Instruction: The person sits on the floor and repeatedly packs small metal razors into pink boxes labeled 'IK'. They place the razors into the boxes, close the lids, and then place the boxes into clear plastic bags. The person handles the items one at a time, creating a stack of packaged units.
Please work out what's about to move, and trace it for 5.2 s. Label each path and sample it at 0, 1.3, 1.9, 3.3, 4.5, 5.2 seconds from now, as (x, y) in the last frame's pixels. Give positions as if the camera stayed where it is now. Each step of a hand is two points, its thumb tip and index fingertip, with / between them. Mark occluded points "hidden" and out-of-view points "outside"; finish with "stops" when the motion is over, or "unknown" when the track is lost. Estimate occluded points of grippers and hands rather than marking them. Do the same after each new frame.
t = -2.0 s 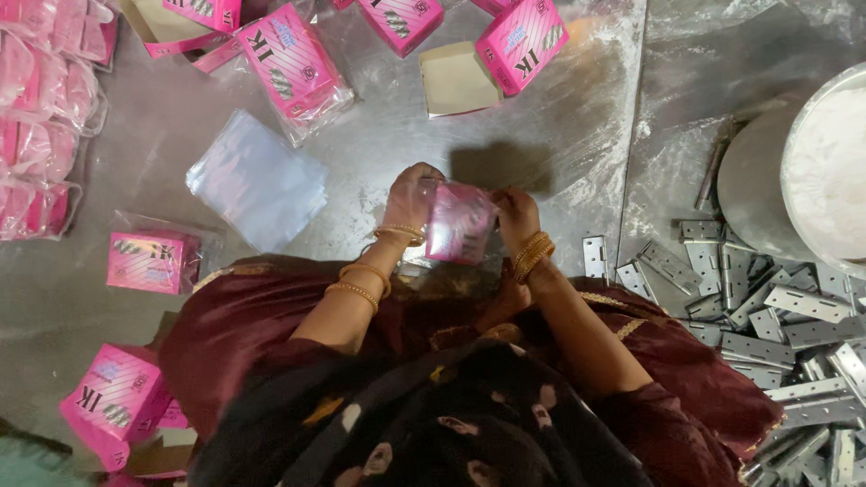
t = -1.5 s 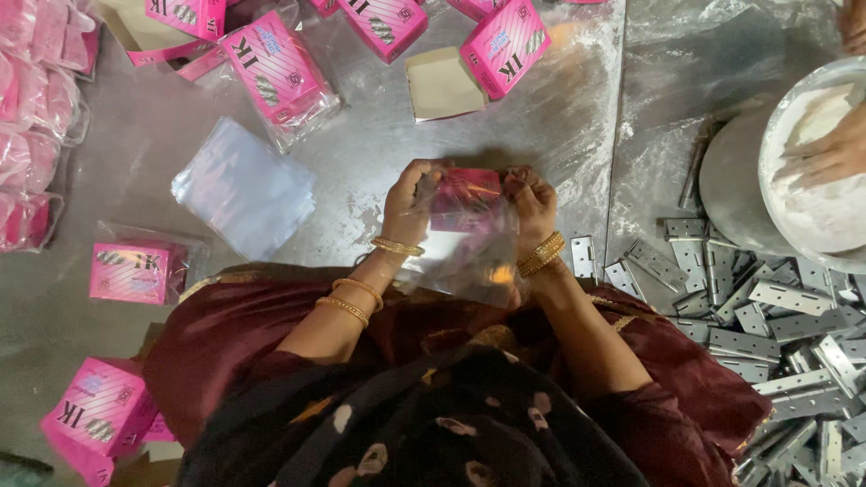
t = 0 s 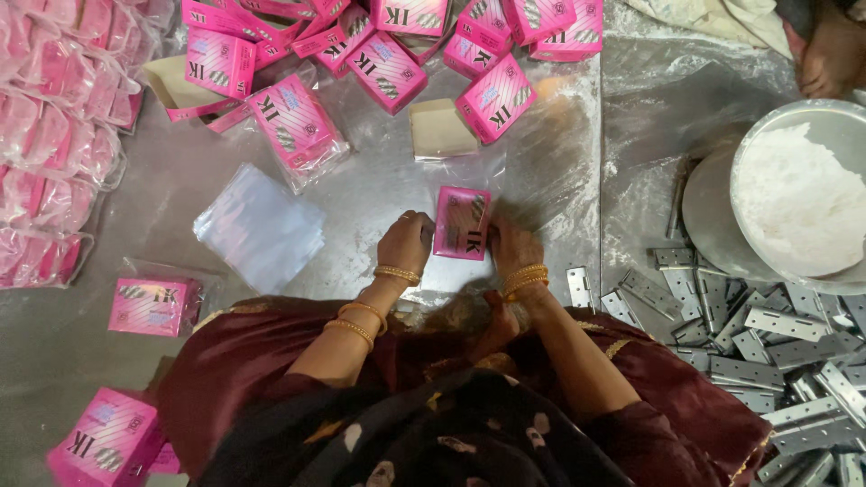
pink IK box: (461, 223) (464, 227) (463, 226) (462, 225) (428, 246) (405, 262)
clear plastic bag: (460, 210) (463, 211) (460, 210) (461, 218) (425, 244) (405, 262)
left hand: (425, 227)/(429, 231) (431, 229)/(429, 228) (428, 229)/(427, 228) (426, 214)/(421, 235) (454, 217)/(428, 195) (433, 230)/(437, 213)
right hand: (490, 234)/(493, 225) (489, 243)/(492, 233) (478, 239)/(489, 244) (512, 220)/(502, 231) (463, 246)/(467, 205) (519, 251)/(514, 217)

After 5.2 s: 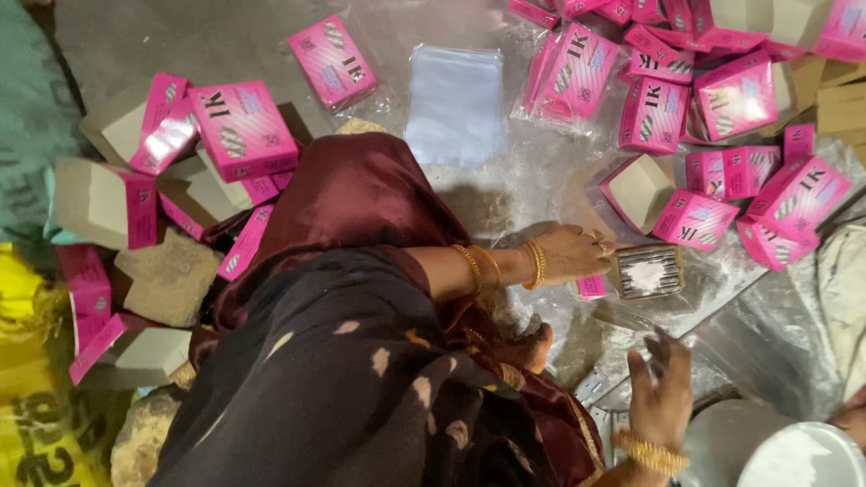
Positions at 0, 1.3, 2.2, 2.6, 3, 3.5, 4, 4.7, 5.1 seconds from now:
pink IK box: (589, 277) (335, 47) (324, 18) (308, 21) (318, 18) stops
clear plastic bag: (589, 277) (331, 49) (324, 21) (305, 22) (317, 21) stops
bagged pink IK box: (576, 70) (576, 70) (576, 70) (576, 70) (578, 69) (488, 56) hidden hidden hidden
bagged pink IK box: hidden hidden hidden hidden hidden (568, 96) (568, 96) (557, 105) outside
left hand: (579, 267)/(595, 260) (380, 95)/(389, 38) (344, 40)/(350, 10) (373, 73)/(368, 23) (616, 106)/(603, 38) (510, 33)/(497, 39) (433, 33)/(407, 13) (552, 128)/(537, 90) outside
right hand: (637, 356)/(661, 334) (623, 370)/(618, 360) (631, 378)/(624, 367) (631, 383)/(627, 364) (629, 377)/(622, 363) (647, 383)/(641, 367) (643, 386)/(639, 366) (651, 383)/(645, 365) (645, 368)/(638, 359)

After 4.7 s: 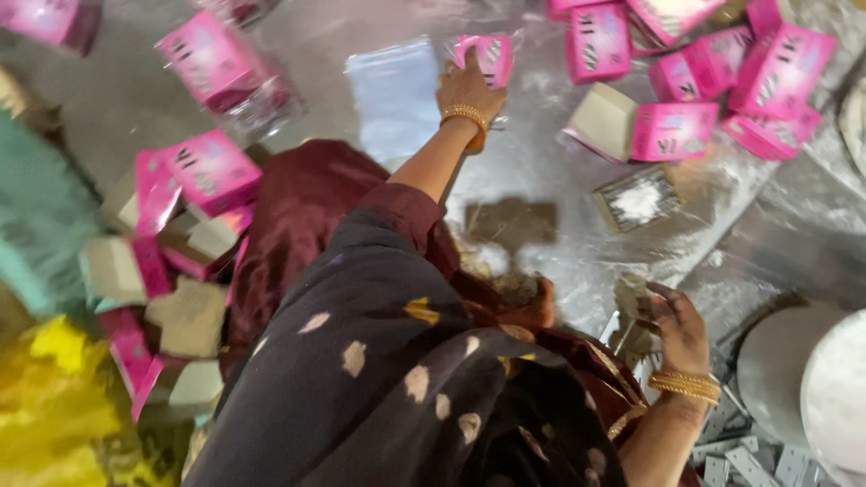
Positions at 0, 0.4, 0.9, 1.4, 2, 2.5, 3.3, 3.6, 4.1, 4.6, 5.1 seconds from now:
bagged pink IK box: (483, 61) (269, 6) (220, 40) (229, 56) stops
pink IK box lid: (602, 122) (602, 122) (602, 122) (602, 122) (615, 127) (699, 262) (709, 245) (617, 227) (568, 229) (547, 213) (554, 207)
cardboard tray of powdered metal parts: (637, 199) (637, 199) (637, 199) (667, 203) (652, 236) (652, 236) (597, 202) (586, 207) (566, 214) hidden hidden
left hand: (493, 85)/(467, 53) outside (337, 61)/(281, 15) (640, 238)/(651, 175) (612, 189)/(606, 163) (678, 260)/(690, 266) (541, 203)/(591, 148) (563, 183)/(551, 141) (564, 182)/(551, 166) (549, 170)/(541, 165) (551, 164)/(535, 163)
right hand: (661, 306)/(653, 289) (657, 293)/(651, 286) (657, 298)/(650, 284) (669, 308)/(665, 280) (652, 289)/(652, 273) (676, 280)/(724, 269) (694, 270)/(753, 260) (583, 259)/(670, 241) (575, 259)/(614, 239) (518, 241)/(591, 210) (523, 181)/(590, 153)

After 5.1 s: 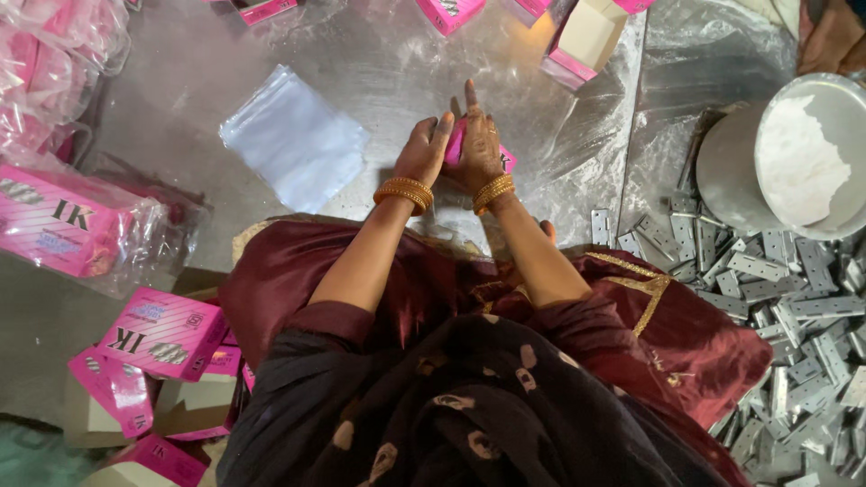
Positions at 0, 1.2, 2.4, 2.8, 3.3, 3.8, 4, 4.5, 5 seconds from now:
pink IK box lid: (476, 146) (493, 161) stops
clear plastic bag: hidden hidden hidden hidden hidden (292, 139) (412, 152) (565, 175) (575, 175)
left hand: (449, 114)/(434, 118) (314, 144)/(314, 137) (335, 146)/(318, 142) (344, 161)/(327, 144) (338, 156)/(326, 149) (326, 144)/(307, 121) (426, 133)/(432, 119) (587, 171)/(571, 142) (594, 134)/(550, 147)
right hand: (435, 143)/(476, 81) (504, 186)/(537, 134) (574, 187)/(583, 139) (582, 191)/(595, 145) (570, 187)/(580, 146) (567, 187)/(572, 142) (571, 196)/(599, 136) (595, 159)/(594, 150) (595, 161)/(591, 152)

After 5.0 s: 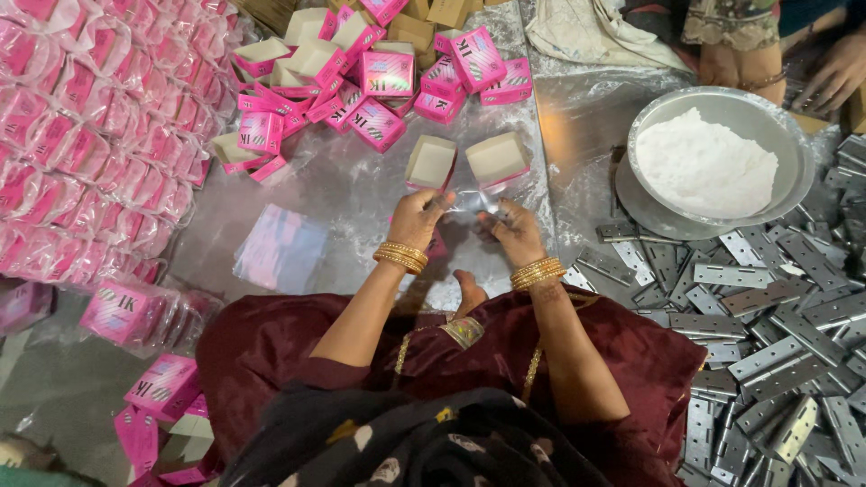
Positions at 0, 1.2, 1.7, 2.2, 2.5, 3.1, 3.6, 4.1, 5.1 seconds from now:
clear plastic bag: (467, 230) (477, 264) (479, 282) (467, 285) (454, 294) (424, 266) (425, 287) (416, 269) (420, 260)
left hand: (453, 196)/(442, 214) (474, 217)/(466, 221) (480, 225)/(446, 241) (463, 211)/(455, 212) (454, 230)/(446, 232) (406, 231)/(407, 238) (407, 233)/(412, 232) (395, 229)/(399, 225) (411, 216)/(411, 208)
right hand: (483, 218)/(480, 213) (489, 228)/(484, 202) (493, 220)/(484, 206) (490, 230)/(482, 221) (470, 243)/(461, 239) (458, 215)/(448, 221) (476, 247)/(472, 249) (447, 248)/(448, 248) (461, 230)/(459, 234)

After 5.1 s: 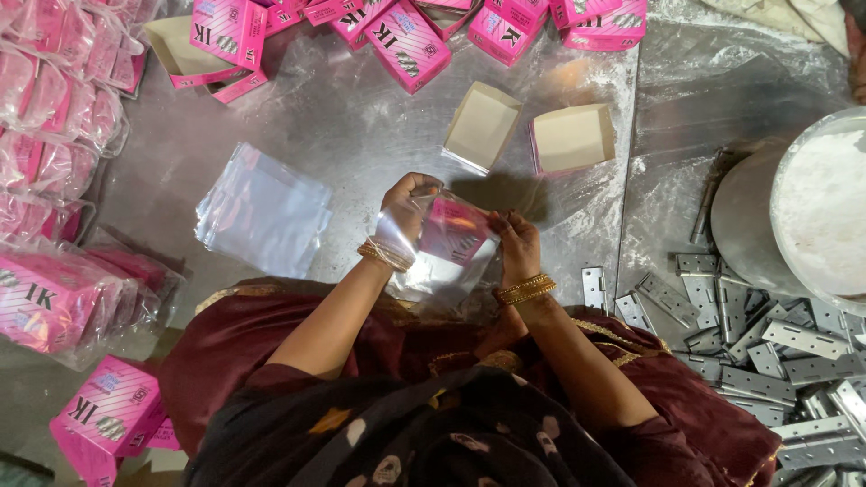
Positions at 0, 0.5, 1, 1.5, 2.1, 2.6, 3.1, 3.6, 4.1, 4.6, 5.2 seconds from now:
pink IK box lid: (453, 230) (457, 233) (458, 227) (456, 227) (459, 221) (469, 219) (445, 200) (373, 136) (370, 154) stops
pink IK box lid: (571, 139) (571, 139) (571, 139) (571, 139) (571, 139) (571, 139) (526, 177) (537, 187) (565, 232) (579, 220) (504, 236)
clear plastic bag: (441, 250) (470, 215) (463, 203) (463, 205) (459, 215) (465, 216) (446, 202) (375, 138) (371, 158) stops
cardboard tray of powdered metal parts: hidden hidden hidden hidden hidden (595, 121) (595, 121) (595, 121) (595, 121) (530, 188) (469, 224)
left hand: (441, 198)/(441, 186) (431, 207)/(434, 187) (422, 219)/(430, 208) (422, 222)/(421, 220) (423, 207)/(418, 218) (456, 211)/(442, 190) (453, 220)/(440, 187) (405, 181)/(394, 157) (558, 180)/(561, 135) (508, 219)/(529, 162) (451, 237)/(434, 201)
right hand: (494, 217)/(491, 222) (496, 232)/(488, 236) (486, 238)/(487, 236) (482, 243)/(487, 236) (498, 230)/(489, 236) (504, 231)/(484, 229) (510, 213)/(512, 202) (537, 220)/(538, 207) (570, 230)/(613, 205) (564, 240)/(624, 190) (500, 279)/(514, 208)

